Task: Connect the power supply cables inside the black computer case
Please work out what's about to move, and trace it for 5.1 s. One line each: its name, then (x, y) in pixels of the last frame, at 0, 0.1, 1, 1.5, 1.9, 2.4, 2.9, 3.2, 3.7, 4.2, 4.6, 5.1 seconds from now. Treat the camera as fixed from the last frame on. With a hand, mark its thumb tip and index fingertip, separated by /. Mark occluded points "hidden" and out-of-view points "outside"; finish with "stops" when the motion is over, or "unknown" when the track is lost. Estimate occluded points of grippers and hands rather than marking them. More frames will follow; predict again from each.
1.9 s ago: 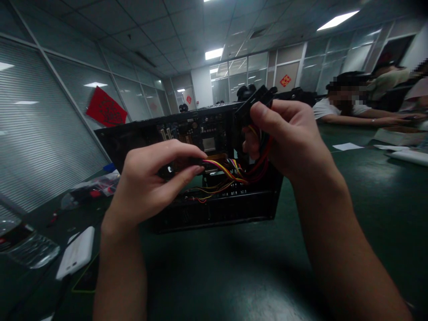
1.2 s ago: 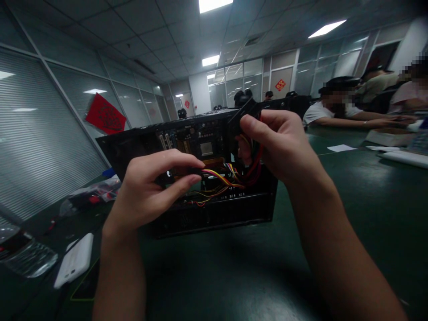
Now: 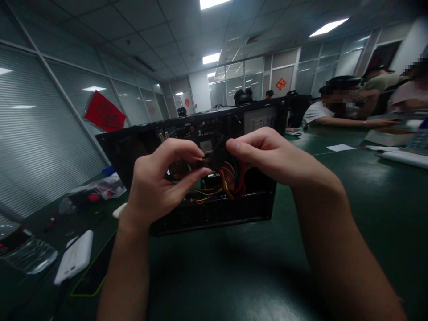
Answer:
multicolored power supply cable bundle: (227, 173) (225, 173) (212, 175) (211, 176) (212, 175) (213, 179) (213, 181) (213, 181) (216, 176) (218, 187) (216, 178) (212, 176)
left hand: (207, 174)/(199, 156) (207, 173)/(199, 150) (201, 171)/(200, 153) (203, 174)/(201, 152) (206, 174)/(201, 151) (205, 179)/(203, 151) (204, 181)/(204, 154) (204, 179)/(205, 156) (207, 181)/(205, 156) (205, 179)/(205, 160) (202, 172)/(204, 164) (202, 197)/(206, 191)
right hand: (226, 148)/(230, 177) (220, 150)/(227, 175) (201, 149)/(207, 171) (199, 150)/(204, 171) (197, 150)/(205, 171) (196, 173)/(204, 179) (200, 176)/(205, 179) (201, 174)/(206, 177) (206, 151)/(208, 167) (202, 172)/(195, 171) (204, 160)/(204, 160) (207, 157)/(210, 160)

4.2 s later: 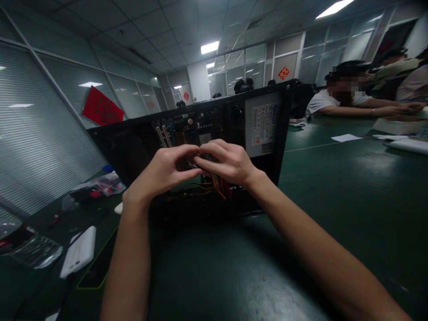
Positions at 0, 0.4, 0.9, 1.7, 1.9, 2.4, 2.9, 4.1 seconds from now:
multicolored power supply cable bundle: (217, 181) (216, 172) (212, 170) (211, 180) (212, 180) (210, 178) (206, 171) (197, 174)
left hand: (203, 173)/(203, 153) (201, 166)/(203, 158) (201, 192)/(206, 185) (203, 187)/(200, 194) (202, 182)/(206, 181) (206, 174)/(210, 169) (200, 156)/(199, 153) (188, 155)/(187, 153)
right hand: (200, 166)/(193, 165) (202, 153)/(203, 154) (206, 151)/(209, 153) (215, 173)/(213, 171) (215, 175)/(215, 173) (210, 172)/(210, 171) (206, 161)/(207, 159) (199, 168)/(203, 168)

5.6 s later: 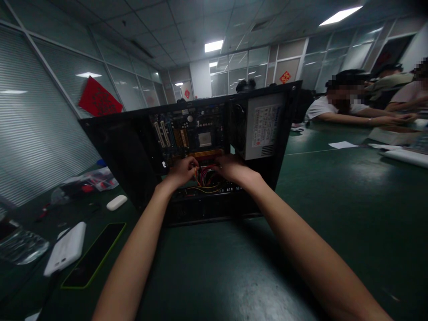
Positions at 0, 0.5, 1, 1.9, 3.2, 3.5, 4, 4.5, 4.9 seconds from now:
right hand: (212, 168)/(215, 166) (217, 171)/(214, 173) (214, 171)/(211, 169) (212, 175)/(209, 173) (212, 176)/(207, 174) (212, 176)/(207, 173) (211, 175)/(206, 172) (211, 170)/(209, 169) (212, 168)/(211, 166)

